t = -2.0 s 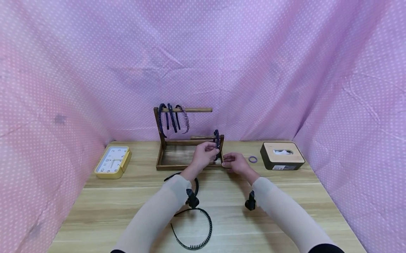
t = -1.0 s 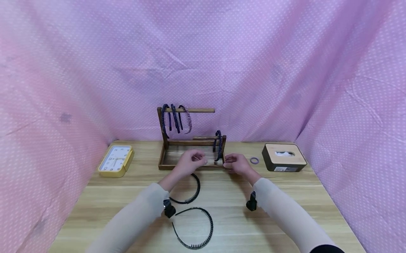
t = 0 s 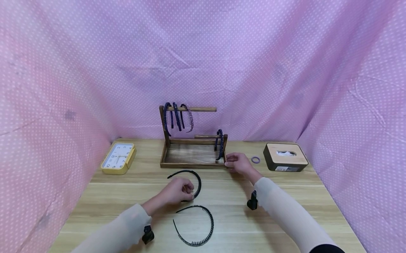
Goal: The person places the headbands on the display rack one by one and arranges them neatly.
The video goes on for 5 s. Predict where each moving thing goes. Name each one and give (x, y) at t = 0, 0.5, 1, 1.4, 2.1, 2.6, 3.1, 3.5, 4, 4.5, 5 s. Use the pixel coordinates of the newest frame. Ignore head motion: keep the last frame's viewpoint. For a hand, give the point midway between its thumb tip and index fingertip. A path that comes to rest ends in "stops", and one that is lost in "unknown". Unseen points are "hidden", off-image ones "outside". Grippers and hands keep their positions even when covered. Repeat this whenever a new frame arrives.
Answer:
black toothed headband: (200, 183) (200, 182) (199, 182) (199, 179) (193, 168) (191, 149) (195, 139) (202, 135) (211, 138) (215, 139) (215, 139)
left hand: (192, 196) (192, 199) (192, 200) (190, 198) (185, 187) (183, 167) (188, 154) (197, 148) (209, 148) (213, 148) (212, 148)

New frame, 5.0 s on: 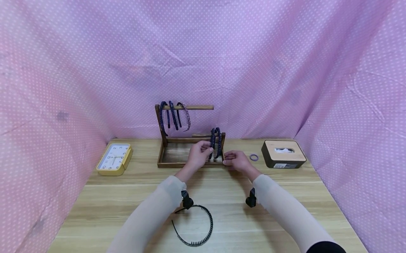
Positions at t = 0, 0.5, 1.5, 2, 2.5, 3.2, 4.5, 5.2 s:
thin black comb headband: (211, 225) (211, 225) (211, 225) (211, 225) (211, 225) (212, 224) (207, 198) (198, 158)
left hand: (210, 147) (211, 148) (200, 181) (199, 220) (199, 243) (201, 250) (195, 221) (188, 179)

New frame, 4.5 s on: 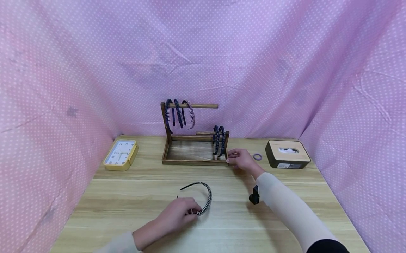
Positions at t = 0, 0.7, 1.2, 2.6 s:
thin black comb headband: (210, 195) (201, 156) (197, 137) (212, 135)
left hand: (198, 217) (192, 176) (190, 154) (208, 145)

